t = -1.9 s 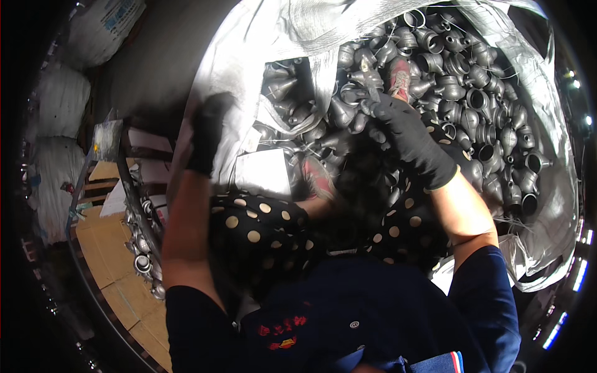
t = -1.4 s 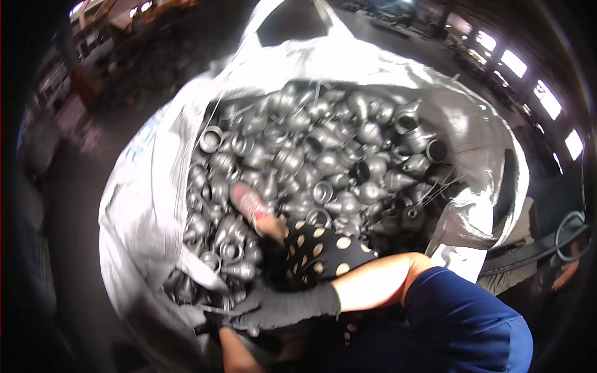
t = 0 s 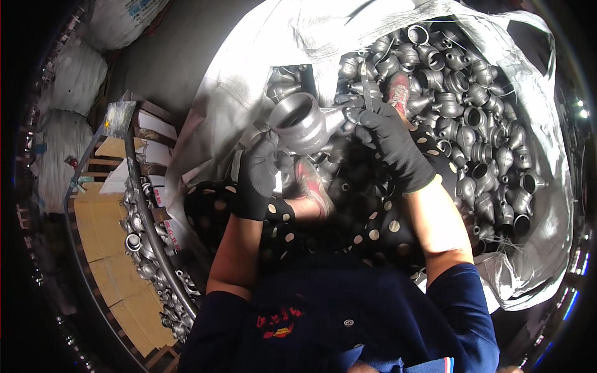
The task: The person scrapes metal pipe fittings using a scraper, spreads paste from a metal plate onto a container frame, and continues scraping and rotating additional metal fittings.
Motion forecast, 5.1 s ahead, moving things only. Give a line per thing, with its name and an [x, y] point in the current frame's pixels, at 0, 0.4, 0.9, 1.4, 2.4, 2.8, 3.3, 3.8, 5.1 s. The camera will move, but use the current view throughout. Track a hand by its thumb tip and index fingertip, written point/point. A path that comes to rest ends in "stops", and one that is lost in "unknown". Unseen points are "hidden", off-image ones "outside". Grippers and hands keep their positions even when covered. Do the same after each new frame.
gray metal pipe fitting: [302, 124] [304, 124] [306, 126] [304, 129] [309, 131] [308, 134] [305, 137] [309, 136] [298, 136]
flat metal scraper: [367, 93] [362, 94] [363, 95] [358, 100] [363, 92] [361, 90] [355, 97] [354, 102] hidden
left hand: [272, 131]/[285, 131] [266, 125]/[284, 131] [267, 123]/[286, 135] [264, 120]/[279, 131] [281, 150]/[282, 138] [279, 150]/[282, 142] [263, 144]/[272, 137] [263, 143]/[275, 136] [259, 145]/[259, 132]
right hand: [354, 113]/[343, 108] [349, 112]/[346, 123] [350, 112]/[342, 116] [350, 113]/[344, 123] [355, 106]/[348, 120] [348, 113]/[342, 118] [348, 112]/[344, 125] [348, 112]/[345, 129] [339, 107]/[332, 126]

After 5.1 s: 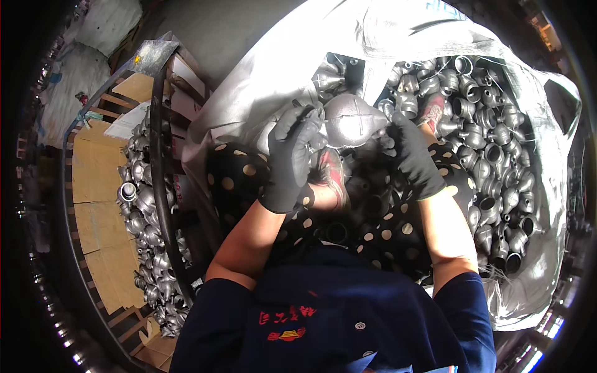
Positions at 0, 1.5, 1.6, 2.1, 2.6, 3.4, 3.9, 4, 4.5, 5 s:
gray metal pipe fitting: [351, 121] [353, 139] [352, 141] [312, 125] [310, 127] [320, 133] [340, 146] [342, 137] [345, 134] [336, 131]
flat metal scraper: hidden [403, 92] [402, 90] [398, 103] [382, 111] [406, 91] [392, 107] [400, 103] [396, 108] [391, 110]
left hand: [317, 117]/[318, 105] [310, 117]/[340, 118] [313, 118]/[337, 120] [283, 116]/[305, 111] [278, 120]/[304, 118] [286, 121]/[314, 121] [305, 120]/[335, 121] [296, 119]/[323, 117] [311, 119]/[320, 109] [303, 111]/[315, 110]
right hand: [392, 107]/[379, 122] [389, 98]/[377, 114] [384, 101]/[374, 115] [378, 105]/[370, 114] [346, 118]/[337, 122] [377, 100]/[369, 101] [378, 122]/[368, 121] [381, 123]/[375, 122] [382, 117]/[378, 122] [381, 124]/[373, 127]

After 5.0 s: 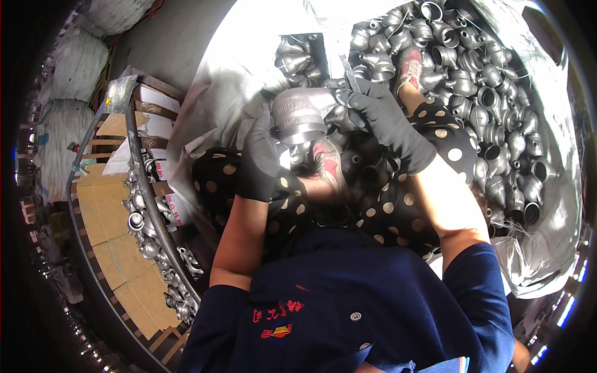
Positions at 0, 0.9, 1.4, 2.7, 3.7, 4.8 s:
flat metal scraper: [351, 76] [348, 80] [349, 83] [354, 75] [351, 85] [348, 93]
left hand: [263, 103]/[279, 97] [256, 107]/[276, 97] [272, 116]/[281, 106] [275, 128]/[273, 104] [270, 135]/[262, 106] [268, 136]/[259, 101]
right hand: [343, 94]/[336, 99] [341, 95]/[338, 103] [338, 96]/[338, 108] [347, 106]/[336, 92] [344, 119]/[333, 107] [346, 123]/[338, 107]

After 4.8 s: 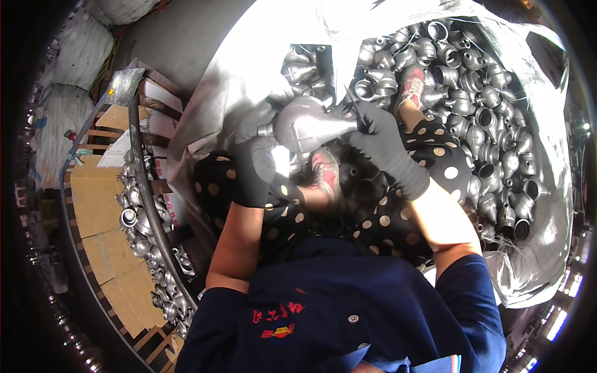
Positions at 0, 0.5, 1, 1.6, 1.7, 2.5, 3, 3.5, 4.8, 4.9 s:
gray metal pipe fitting: [306, 126] [313, 124] [312, 125] [308, 124] [309, 123] [295, 126] [143, 162] hidden hidden hidden
flat metal scraper: [354, 107] [357, 97] [353, 102] [362, 99] [363, 98] hidden hidden hidden hidden hidden
left hand: [273, 143]/[267, 108] [280, 143]/[268, 104] [282, 145]/[269, 104] [271, 142]/[258, 102] [272, 143]/[260, 103] [243, 127]/[250, 115] [117, 167]/[118, 157] [112, 166]/[99, 168] [330, 139]/[322, 129] [331, 133]/[324, 124]
right hand: [351, 136]/[343, 121] [345, 132]/[337, 118] [343, 136]/[336, 123] [351, 132]/[339, 117] [352, 133]/[339, 117] [347, 117]/[334, 127] [362, 109]/[354, 126] [354, 111]/[347, 120] [339, 203]/[304, 177] [342, 190]/[309, 169]

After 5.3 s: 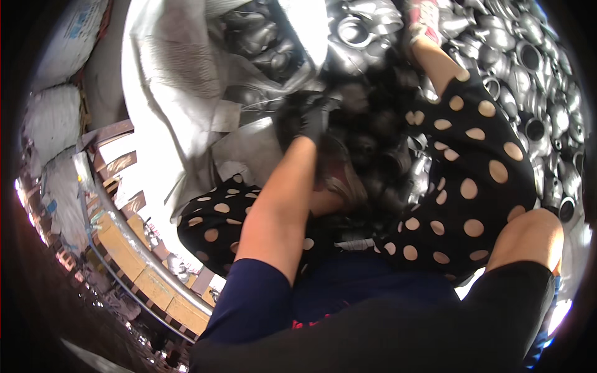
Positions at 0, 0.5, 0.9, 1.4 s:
flat metal scraper: hidden [301, 25] [340, 34] [288, 47]
gray metal pipe fitting: hidden [338, 115] [280, 113] [259, 114]
left hand: [333, 102]/[324, 96] [312, 120]/[307, 105] [216, 141]/[220, 121] [299, 151]/[231, 82]
right hand: [309, 345]/[266, 305] [312, 71]/[300, 68] [345, 79]/[342, 96] [269, 107]/[295, 107]

